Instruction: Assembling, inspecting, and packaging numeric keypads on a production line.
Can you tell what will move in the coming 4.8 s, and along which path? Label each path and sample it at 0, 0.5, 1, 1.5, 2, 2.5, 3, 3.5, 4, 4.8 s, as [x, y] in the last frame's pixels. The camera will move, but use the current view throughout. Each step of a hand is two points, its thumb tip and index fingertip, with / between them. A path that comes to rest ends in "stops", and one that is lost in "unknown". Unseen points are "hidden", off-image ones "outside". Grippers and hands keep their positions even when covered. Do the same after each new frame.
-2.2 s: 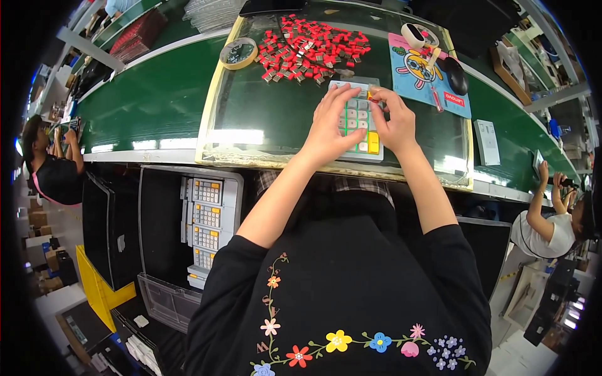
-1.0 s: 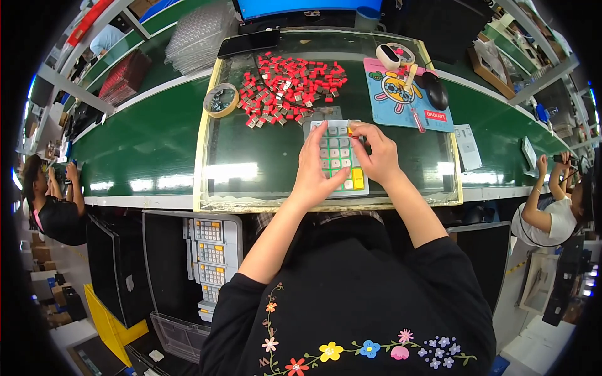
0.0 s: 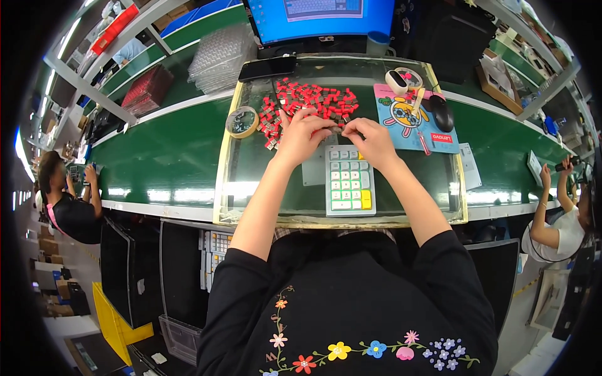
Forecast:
left hand: [327, 134]/[330, 129] [316, 130]/[318, 121] [304, 147]/[305, 134] [333, 192]/[328, 169] [327, 188]/[321, 169] [349, 218]/[331, 174] unknown
right hand: [346, 136]/[346, 132] [373, 129]/[375, 129] [374, 128]/[375, 129] [407, 114]/[412, 111] [429, 123]/[437, 108] [356, 170]/[357, 147] [343, 195]/[350, 168] [324, 236]/[327, 199] [307, 176]/[318, 140] [327, 209]/[332, 174]

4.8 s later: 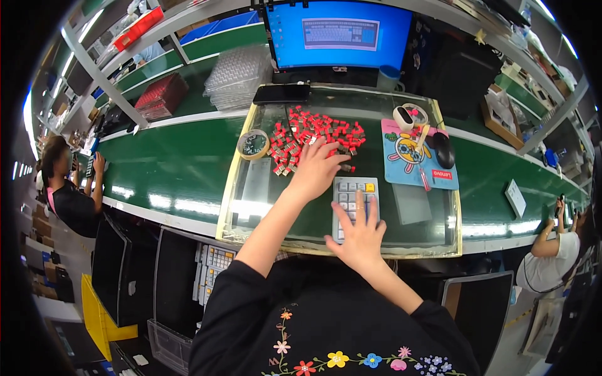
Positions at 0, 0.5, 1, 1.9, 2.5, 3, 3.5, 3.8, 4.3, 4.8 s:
grey numeric keypad with yellow keys: [356, 209] [373, 210] [373, 211] [385, 208] [155, 289] [201, 306] hidden hidden hidden hidden
grey numeric keypad with yellow keys: hidden hidden hidden [226, 177] [226, 177] [226, 177] [226, 177] [212, 175] [271, 192] [348, 210]
small red USB receiver: hidden [347, 145] [376, 182] hidden hidden hidden hidden hidden hidden hidden
left hand: [337, 168]/[344, 158] [351, 152]/[348, 151] [364, 187]/[373, 179] [403, 241]/[401, 216] [165, 301]/[152, 292] [201, 311]/[199, 308] [187, 223]/[184, 216] [228, 173]/[208, 158] [249, 166]/[246, 152] [344, 179]/[340, 177]
right hand: [328, 235]/[336, 201] [389, 198]/[395, 179] [376, 183]/[385, 181] [420, 161]/[411, 162] [428, 160]/[422, 159] [433, 163]/[429, 163] [424, 174]/[421, 175] [394, 181]/[394, 181] [352, 159]/[364, 157] [371, 191]/[380, 188]

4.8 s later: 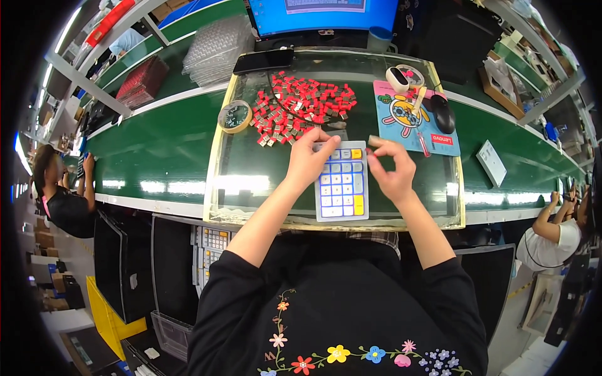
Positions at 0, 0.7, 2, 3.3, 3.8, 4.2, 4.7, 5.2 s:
left hand: [336, 147]/[331, 145] [350, 197]/[328, 152] [352, 198]/[330, 153] [354, 198]/[339, 154] [351, 191]/[342, 145] [332, 128]/[336, 118] [337, 133]/[338, 115] [339, 224]/[319, 175]
right hand: [367, 160]/[376, 155] [358, 168]/[364, 162] [363, 164]/[360, 153] [363, 165]/[361, 155] [361, 160]/[359, 149] [354, 128]/[356, 121] [352, 127]/[355, 120] [424, 116]/[435, 104]

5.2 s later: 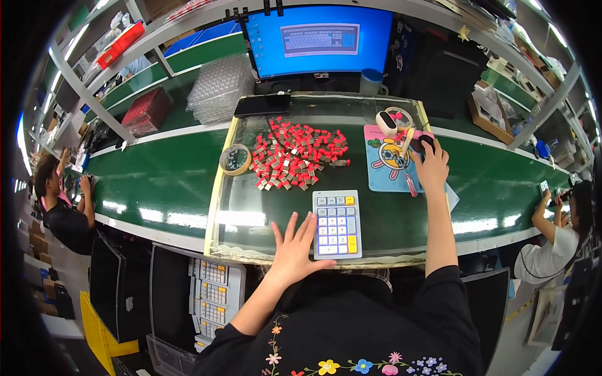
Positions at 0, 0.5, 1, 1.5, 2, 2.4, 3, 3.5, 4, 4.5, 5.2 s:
grey numeric keypad with yellow keys: hidden hidden hidden [205, 197] [205, 197] [207, 196] [212, 130] [320, 103] stops
clear plastic lid: [172, 357] [172, 357] [172, 357] [172, 357] [172, 357] [172, 357] [172, 357] [172, 357] [172, 357] [175, 369] [163, 339]
small red USB receiver: [348, 162] [348, 162] [348, 162] [348, 162] [348, 162] [340, 171] [341, 173] hidden hidden hidden hidden
right hand: [411, 156]/[422, 143] [335, 215]/[339, 186] [329, 226]/[337, 196] [319, 265]/[319, 236] [351, 169]/[348, 160] [347, 176]/[345, 172] [350, 174]/[341, 173] [342, 182]/[336, 177] [356, 166]/[352, 160] [357, 163]/[353, 156] [360, 188]/[354, 177]

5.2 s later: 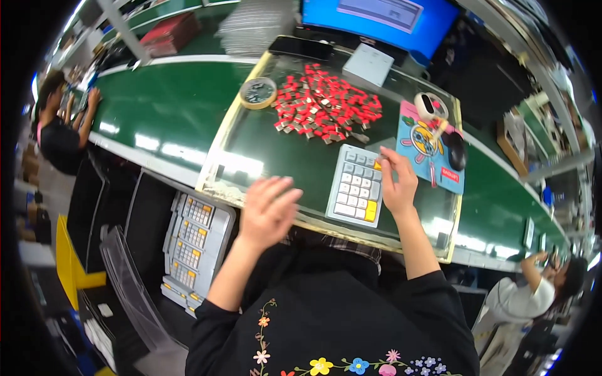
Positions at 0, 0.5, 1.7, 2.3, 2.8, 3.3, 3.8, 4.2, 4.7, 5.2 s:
grey numeric keypad with yellow keys: [357, 185] [360, 186] [364, 187] [365, 185] [348, 189] [337, 196] [299, 207] [295, 209] [114, 249] [139, 317]
left hand: [291, 206]/[297, 190] [351, 224]/[363, 204] [349, 223]/[361, 205] [351, 223]/[362, 205] [341, 227]/[345, 198] [330, 227]/[328, 217] [310, 229]/[297, 250] [303, 230]/[293, 258] [162, 231]/[131, 228] [144, 300]/[141, 309]
right hand: [387, 161]/[386, 148] [385, 165]/[383, 154] [380, 168]/[378, 157] [381, 169]/[379, 158] [391, 160]/[391, 151] [359, 188]/[359, 175] [326, 214]/[326, 186] [325, 213]/[327, 187] [357, 196]/[362, 163] [354, 192]/[351, 178]

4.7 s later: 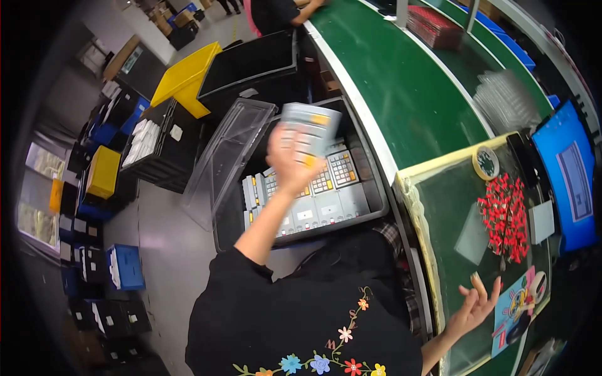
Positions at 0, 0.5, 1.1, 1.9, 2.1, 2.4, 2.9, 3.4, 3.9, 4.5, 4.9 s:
grey numeric keypad with yellow keys: [305, 134] [206, 177] [219, 181] stops
grey numeric keypad with yellow keys: hidden hidden hidden [431, 140] [417, 111] [454, 212] [451, 284] [451, 284] [451, 285] [461, 285] [462, 285]
left hand: [324, 159]/[301, 126] [221, 170]/[208, 171] [431, 157]/[436, 149] [419, 145]/[422, 132] [410, 107]/[416, 96] [452, 222]/[464, 222] [484, 268]/[479, 260] [483, 257]/[471, 250] [494, 253]/[493, 247] [457, 295]/[486, 275] [454, 296]/[485, 275]
right hand: [472, 292]/[493, 277] [465, 285]/[471, 275] [468, 322]/[476, 317] [488, 291]/[495, 289] [486, 287]/[492, 287] [484, 288]/[489, 287] [486, 287]/[491, 286] [487, 292]/[498, 286] [476, 289]/[486, 278] [487, 287]/[498, 281] [488, 287]/[497, 282]

